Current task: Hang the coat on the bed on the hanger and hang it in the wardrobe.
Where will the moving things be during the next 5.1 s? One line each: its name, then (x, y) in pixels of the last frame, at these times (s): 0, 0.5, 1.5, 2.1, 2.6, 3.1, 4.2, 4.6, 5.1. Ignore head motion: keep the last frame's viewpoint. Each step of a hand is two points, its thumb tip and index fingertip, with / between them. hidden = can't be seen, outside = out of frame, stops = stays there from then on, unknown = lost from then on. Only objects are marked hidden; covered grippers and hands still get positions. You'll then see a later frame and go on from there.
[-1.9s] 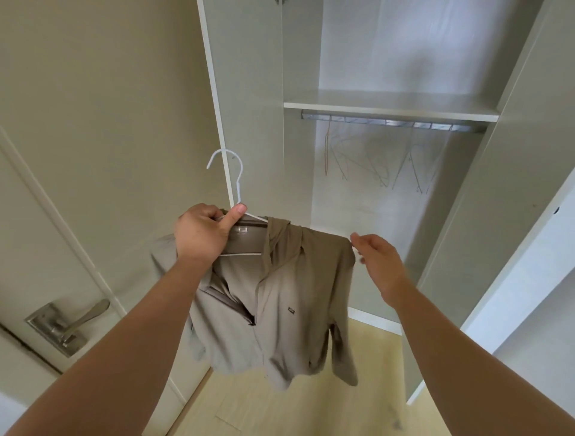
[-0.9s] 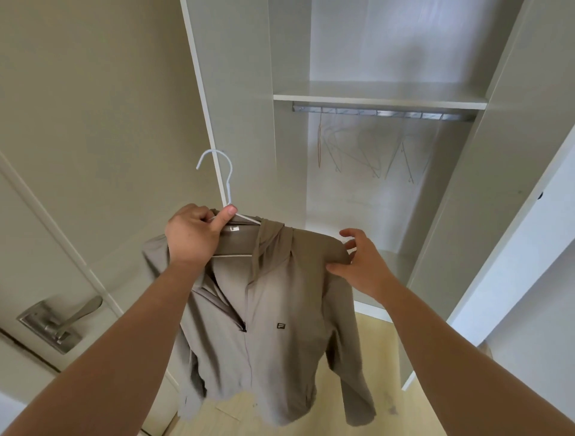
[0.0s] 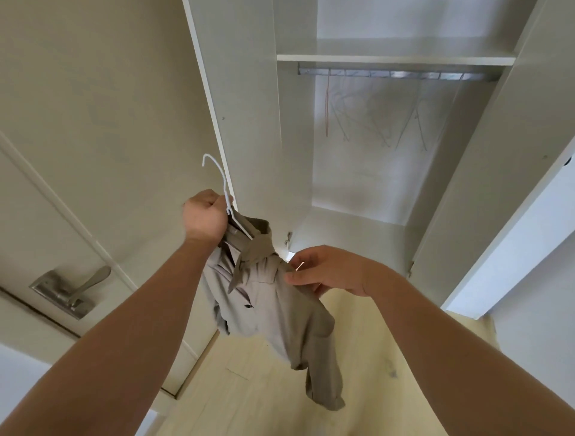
taupe hooded coat: (274, 306) (274, 329) (252, 301) (305, 303) (328, 301) (315, 300) (298, 291) (310, 269) (341, 202)
white wire hanger: (232, 221) (229, 229) (233, 225) (300, 222) (321, 217) (320, 222) (306, 213) (319, 198) (329, 145)
left hand: (224, 198)/(222, 211) (224, 206)/(223, 217) (200, 207)/(206, 227) (260, 203)/(260, 201) (219, 259)/(231, 258) (256, 240)/(262, 219) (259, 207)/(261, 195) (320, 190)/(321, 192) (332, 127)/(330, 142)
right hand: (283, 276)/(286, 278) (279, 293)/(292, 290) (340, 276)/(336, 274) (315, 221)/(313, 229) (342, 212)/(336, 218) (336, 218)/(329, 224) (321, 215)/(315, 222) (332, 201)/(326, 203) (330, 153)/(335, 155)

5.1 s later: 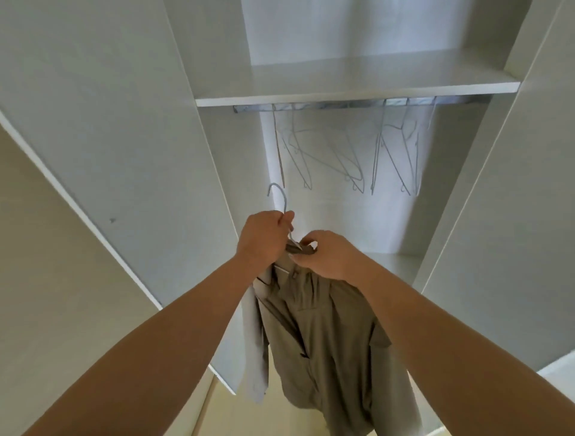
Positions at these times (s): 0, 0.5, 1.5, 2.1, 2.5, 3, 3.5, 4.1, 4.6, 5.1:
taupe hooded coat: (323, 337) (299, 280) (258, 225) (254, 218) (260, 214) (271, 215) (270, 215) (269, 223) stops
white wire hanger: (289, 238) (265, 180) hidden hidden hidden hidden hidden (262, 132) stops
pink wire hanger: (279, 151) (279, 151) (290, 160) (290, 151) (289, 146) (292, 146) (309, 144) (352, 143) (394, 142) (422, 143)
bunch of white wire hangers: (373, 155) (373, 155) (373, 155) (373, 155) (373, 155) (373, 155) (373, 155) (388, 153) (410, 152) (431, 144)
left hand: (288, 211)/(290, 233) (263, 164)/(267, 179) (252, 127)/(252, 137) (255, 120)/(253, 129) (256, 121)/(250, 124) (265, 134)/(258, 138) (285, 129)/(282, 136) (328, 139)/(331, 138) (360, 145)/(364, 142) (375, 145)/(380, 144)
right hand: (293, 254)/(301, 250) (285, 178)/(290, 184) (289, 165)/(290, 165) (293, 164)/(293, 167) (293, 163)/(292, 166) (298, 162)/(295, 165) (310, 162)/(308, 163) (352, 164)/(348, 164) (393, 164)/(388, 165) (422, 161)/(417, 162)

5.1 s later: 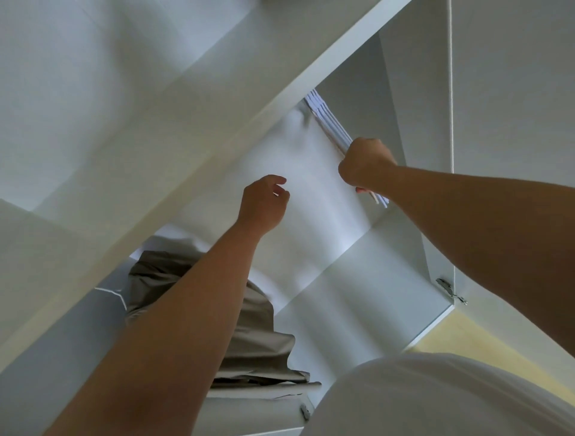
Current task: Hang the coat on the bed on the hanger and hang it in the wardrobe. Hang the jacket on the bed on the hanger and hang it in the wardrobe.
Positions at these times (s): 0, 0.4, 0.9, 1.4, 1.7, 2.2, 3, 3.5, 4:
pink wire hanger: (337, 144) (352, 128) (359, 124) (364, 122) (363, 117) (314, 143) (323, 226) outside hidden
bunch of white wire hangers: (337, 130) (352, 116) (357, 112) (358, 107) (366, 122) (366, 122) (366, 122) (366, 122) hidden
left hand: (280, 190)/(284, 181) (290, 183)/(293, 175) (298, 177)/(302, 170) (303, 174)/(305, 166) (302, 176)/(306, 167) (301, 159)/(294, 152) (309, 196)/(304, 176) outside unknown
right hand: (357, 164)/(352, 170) (373, 153)/(369, 152) (384, 143)/(381, 137) (392, 134)/(392, 127) (393, 138)/(387, 133) (365, 156)/(360, 159) (388, 264)/(386, 266) outside unknown

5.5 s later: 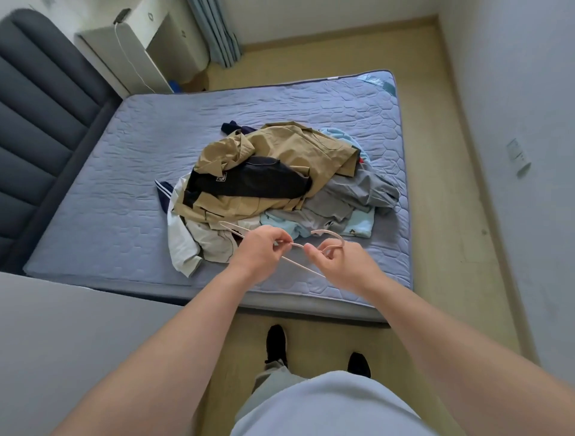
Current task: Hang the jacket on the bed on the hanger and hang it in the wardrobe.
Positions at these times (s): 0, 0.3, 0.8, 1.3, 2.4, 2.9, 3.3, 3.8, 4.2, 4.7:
pink wire hanger: (292, 252) (269, 234) (238, 199) (238, 188) (224, 194) (263, 174) (320, 199) (375, 198) (385, 184) (380, 178)
tan and black jacket: (265, 173) (265, 173) (265, 173) (263, 171) (251, 168) (272, 191) (314, 204) (344, 230) (346, 231) (345, 252)
left hand: (288, 244)/(290, 242) (262, 224)/(267, 221) (208, 189)/(210, 183) (217, 183)/(222, 177) (196, 179)/(205, 178) (226, 114)/(233, 124) (267, 132)/(266, 135) (275, 60)/(307, 68) (277, 51)/(307, 51) (313, 178)/(311, 188)
right hand: (305, 243)/(319, 268) (278, 218)/(286, 244) (234, 196)/(239, 208) (238, 185)/(237, 195) (228, 190)/(224, 200) (231, 203)/(258, 201) (259, 229)/(309, 221) (307, 226)/(349, 216) (364, 239)/(370, 224) (361, 219)/(372, 211)

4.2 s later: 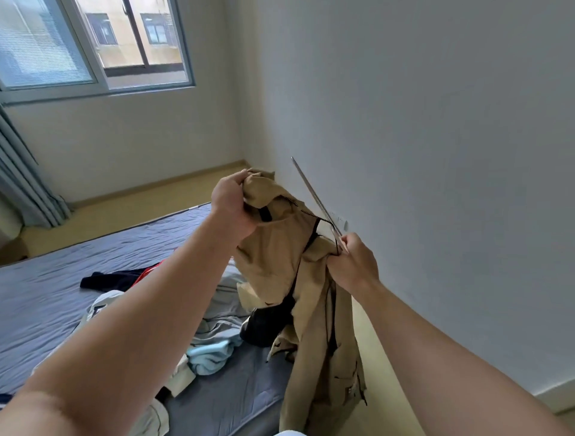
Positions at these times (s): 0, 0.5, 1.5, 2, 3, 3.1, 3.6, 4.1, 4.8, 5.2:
pink wire hanger: (332, 225) (331, 222) (335, 220) (390, 246) (404, 264) (406, 265) (401, 265) (425, 264) (436, 279) (437, 282)
tan and black jacket: (301, 288) (306, 307) (318, 315) (337, 317) (363, 362) (361, 363) (365, 364) (362, 357) (345, 344) (347, 343)
left hand: (255, 174)/(268, 172) (283, 245)/(283, 254) (290, 303)/(278, 309) (278, 238)/(277, 240) (304, 323)/(303, 322) (297, 311)/(280, 320) (333, 352)/(325, 352) (305, 296)/(306, 298) (301, 237)/(301, 246) (323, 275)/(299, 275)
right hand: (338, 261)/(336, 251) (332, 248)/(335, 241) (337, 243)/(343, 235) (389, 265)/(395, 266) (406, 280)/(415, 276) (409, 281)/(418, 276) (404, 279)/(412, 272) (432, 280)/(442, 278) (440, 292)/(450, 289) (443, 297)/(452, 294)

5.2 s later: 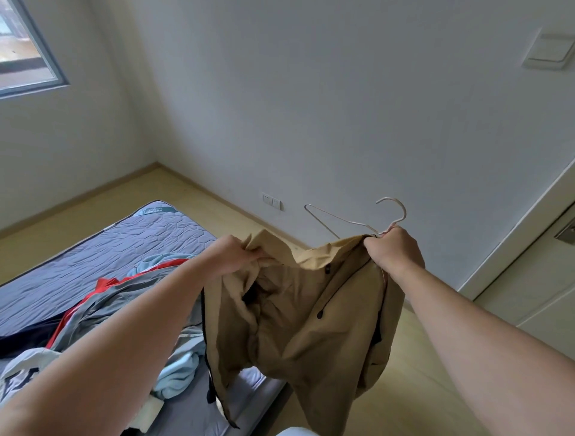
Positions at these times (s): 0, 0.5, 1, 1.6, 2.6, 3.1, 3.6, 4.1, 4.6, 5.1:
pink wire hanger: (364, 230) (366, 252) (359, 264) (304, 272) (302, 262) (325, 238) (303, 241) (278, 233) (246, 238) (212, 241)
tan and black jacket: (305, 310) (295, 302) (269, 308) (261, 298) (277, 293) (274, 280) (251, 282) (244, 289) (214, 286) (194, 295)
left hand: (267, 253)/(244, 262) (265, 206)/(262, 224) (284, 239)/(268, 241) (254, 224)/(242, 220) (288, 229)/(284, 221) (323, 242)/(315, 233) (269, 196)/(242, 214) (243, 193)/(219, 222) (190, 190)/(168, 219) (155, 197)/(134, 228)
right hand: (371, 242)/(378, 237) (374, 264)/(372, 253) (374, 240)/(372, 259) (318, 241)/(316, 267) (315, 238)/(305, 241) (326, 212)/(324, 210) (299, 212)/(288, 224) (329, 289)/(326, 287) (285, 326)/(280, 324) (275, 287)/(277, 301)

